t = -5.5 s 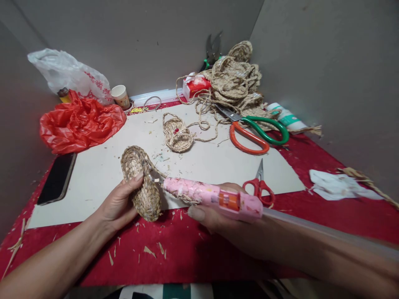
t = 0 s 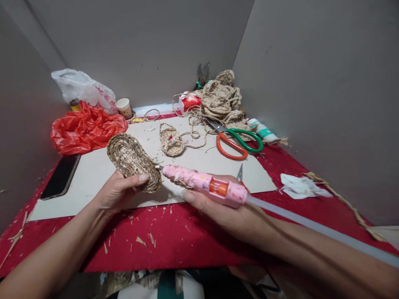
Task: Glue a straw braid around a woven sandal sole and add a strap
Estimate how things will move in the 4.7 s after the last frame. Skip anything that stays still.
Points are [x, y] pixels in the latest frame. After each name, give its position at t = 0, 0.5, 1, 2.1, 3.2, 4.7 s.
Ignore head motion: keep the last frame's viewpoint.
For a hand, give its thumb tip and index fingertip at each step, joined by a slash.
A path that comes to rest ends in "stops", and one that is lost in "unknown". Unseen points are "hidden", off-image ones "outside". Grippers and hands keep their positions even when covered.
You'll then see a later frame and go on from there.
woven straw sandal sole with braid tail: [133, 162] [133, 162] [134, 162] [134, 161] [136, 163] [136, 186]
pink hot glue gun with glue stick: [204, 184] [205, 183] [204, 183] [206, 183] [204, 182] [212, 168]
left hand: [148, 178]/[151, 167] [146, 177]/[148, 165] [146, 174]/[148, 164] [145, 172]/[145, 167] [140, 168]/[144, 163] [229, 279]/[240, 258]
right hand: [181, 193]/[178, 197] [182, 191]/[179, 194] [181, 192]/[179, 196] [184, 190]/[177, 195] [181, 195]/[179, 194] [194, 175]/[206, 179]

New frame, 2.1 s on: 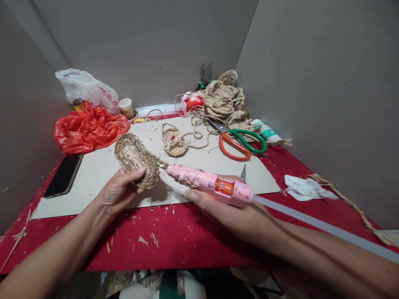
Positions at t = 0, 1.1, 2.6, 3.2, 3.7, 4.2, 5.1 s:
woven straw sandal sole with braid tail: [137, 160] [139, 163] [139, 185] [139, 185] [139, 185] [144, 182] [130, 162]
pink hot glue gun with glue stick: [209, 184] [208, 183] [216, 168] [221, 163] [230, 163] [231, 178] [212, 191]
left hand: [148, 172]/[148, 167] [143, 167]/[147, 162] [235, 281]/[247, 259] outside/[300, 298] [246, 268]/[299, 268] [141, 174]/[128, 177] [127, 157]/[130, 150]
right hand: [187, 190]/[181, 195] [184, 195]/[183, 194] [198, 175]/[210, 180] [203, 166]/[214, 169] [205, 172]/[217, 181] [210, 192]/[210, 210] unknown

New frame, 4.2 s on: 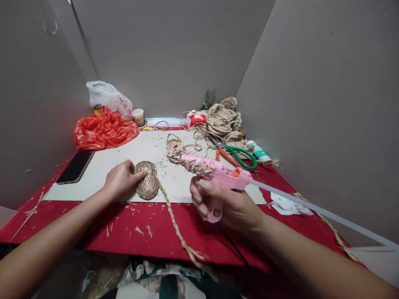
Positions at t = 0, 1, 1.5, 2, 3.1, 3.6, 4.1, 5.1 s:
woven straw sandal sole with braid tail: [147, 179] [139, 159] [144, 163] [143, 163] [142, 161] [142, 161] [142, 161] [133, 158]
pink hot glue gun with glue stick: [216, 174] [203, 186] [197, 190] [197, 190] [195, 195] [194, 196] [192, 199] [197, 172]
left hand: [146, 172]/[134, 174] [137, 154]/[140, 149] [144, 159]/[148, 152] [144, 158]/[149, 152] [142, 156]/[145, 149] [141, 156]/[147, 151] [140, 156]/[146, 150] [135, 155]/[137, 149]

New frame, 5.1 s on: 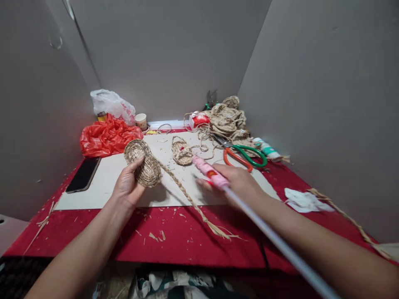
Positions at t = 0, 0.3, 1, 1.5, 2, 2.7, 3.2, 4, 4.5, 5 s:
woven straw sandal sole with braid tail: [143, 163] [139, 161] [134, 160] [128, 161] [119, 160] [119, 164] [127, 158] [134, 153] [130, 162] [137, 183]
pink hot glue gun with glue stick: [209, 173] [207, 175] [217, 182] stops
left hand: [145, 159]/[147, 153] [142, 158]/[143, 151] [139, 154]/[139, 149] [133, 154]/[133, 149] [122, 153]/[121, 147] [121, 155]/[121, 149] [129, 147]/[127, 139] [135, 157]/[135, 142] [176, 170]/[166, 151] [165, 184]/[160, 160]
right hand: [199, 181]/[209, 183] [208, 183]/[218, 180] [167, 178]/[156, 167] [157, 182]/[150, 166] [146, 182]/[139, 163] [152, 190]/[145, 170] [158, 200]/[161, 163] [166, 185]/[160, 169] [168, 190]/[164, 166] [211, 219]/[198, 199]

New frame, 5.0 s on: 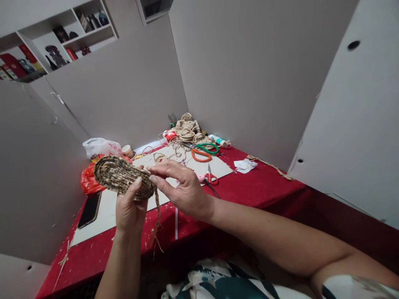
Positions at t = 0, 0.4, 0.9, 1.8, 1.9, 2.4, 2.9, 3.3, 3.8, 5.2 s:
woven straw sandal sole with braid tail: [124, 178] [129, 179] [130, 179] [134, 187] [134, 189] [138, 195] [144, 195] [148, 197] [153, 198] [146, 195]
left hand: [140, 177]/[136, 168] [146, 182]/[139, 171] [145, 181]/[139, 170] [138, 184]/[143, 179] [140, 186]/[144, 181] [144, 190]/[146, 185] [150, 187]/[152, 186] [153, 190]/[154, 186] [158, 190]/[160, 188] [158, 196]/[156, 189]
right hand: [154, 179]/[146, 173] [157, 181]/[149, 180] [161, 174]/[151, 173] [148, 182]/[151, 184] [148, 185]/[153, 186] [150, 190]/[156, 193] [155, 188]/[161, 194] [154, 193]/[166, 198] [158, 194]/[171, 200] [162, 199]/[164, 200]

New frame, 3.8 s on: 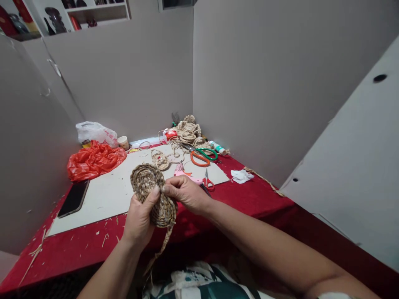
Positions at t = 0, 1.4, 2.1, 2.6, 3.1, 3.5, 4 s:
woven straw sandal sole with braid tail: [153, 195] [146, 191] [143, 189] [143, 187] [143, 175] [143, 176] [147, 185]
left hand: [160, 188]/[161, 186] [159, 193]/[156, 186] [155, 190]/[152, 184] [154, 186]/[152, 182] [137, 180]/[144, 175] [134, 188]/[136, 183] [141, 195]/[143, 191]
right hand: [161, 192]/[171, 199] [164, 198]/[165, 199] [171, 204]/[159, 180] [159, 205]/[153, 185] [155, 194]/[155, 174] [159, 196]/[156, 169] [160, 195]/[155, 174]

